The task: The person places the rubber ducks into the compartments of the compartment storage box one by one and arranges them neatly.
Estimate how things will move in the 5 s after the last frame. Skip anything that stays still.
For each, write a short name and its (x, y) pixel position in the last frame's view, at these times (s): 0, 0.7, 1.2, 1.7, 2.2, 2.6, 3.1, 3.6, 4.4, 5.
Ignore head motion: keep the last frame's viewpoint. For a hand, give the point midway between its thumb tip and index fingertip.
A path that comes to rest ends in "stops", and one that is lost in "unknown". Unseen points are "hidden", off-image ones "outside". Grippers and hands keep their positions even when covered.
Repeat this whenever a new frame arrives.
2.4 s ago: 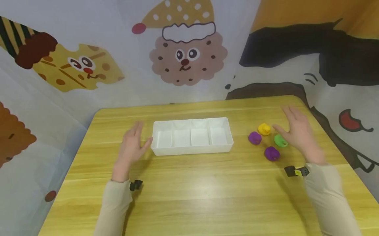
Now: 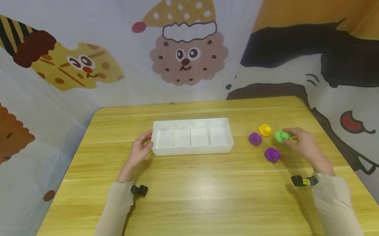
green rubber duck: (282, 136) (280, 132) (274, 126) (265, 121) (256, 118) (249, 116) (239, 115) (222, 110) (184, 115) (165, 121)
right hand: (286, 136) (285, 131) (279, 127) (269, 121) (260, 118) (253, 115) (242, 114) (225, 110) (186, 115) (164, 120)

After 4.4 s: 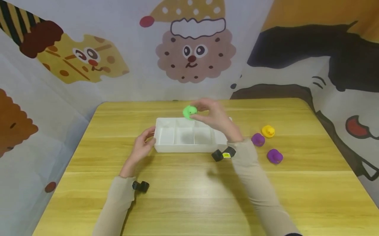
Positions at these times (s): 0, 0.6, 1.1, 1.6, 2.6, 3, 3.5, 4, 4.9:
green rubber duck: (189, 112) (169, 118) (165, 125) (163, 132) (166, 134) stops
right hand: (191, 112) (168, 117) (162, 125) (162, 133) (162, 131) (162, 124) (168, 122) (185, 121) (224, 129)

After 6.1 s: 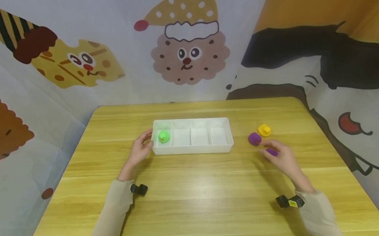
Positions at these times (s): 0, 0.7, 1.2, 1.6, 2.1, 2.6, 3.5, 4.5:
purple rubber duck: (272, 153) (271, 155) (271, 155) (272, 154) (273, 150) (274, 144) (273, 128) (261, 113)
right hand: (263, 149) (275, 153) (275, 157) (275, 156) (276, 150) (277, 144) (277, 129) (264, 112)

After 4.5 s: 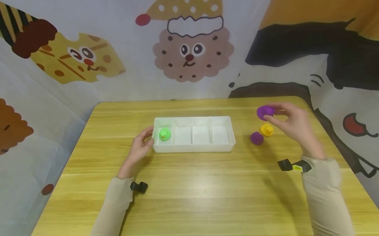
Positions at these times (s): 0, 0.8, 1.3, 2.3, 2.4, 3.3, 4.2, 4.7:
purple rubber duck: (265, 113) (248, 109) (235, 109) (215, 109) (213, 109) (195, 114) (184, 127) (183, 131)
right hand: (268, 112) (251, 108) (237, 108) (216, 107) (214, 108) (194, 114) (182, 127) (180, 131)

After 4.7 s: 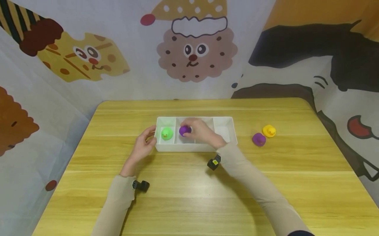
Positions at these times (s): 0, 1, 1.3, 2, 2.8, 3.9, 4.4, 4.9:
right hand: (182, 131) (183, 135) (184, 136) (182, 129) (198, 119) (235, 114) (251, 118) (260, 126)

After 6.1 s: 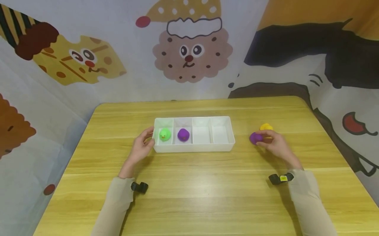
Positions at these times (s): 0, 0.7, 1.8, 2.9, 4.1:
purple rubber duck: (256, 138) (256, 135) (257, 118) (241, 108) (215, 107)
right hand: (259, 139) (259, 135) (259, 117) (245, 106) (219, 107)

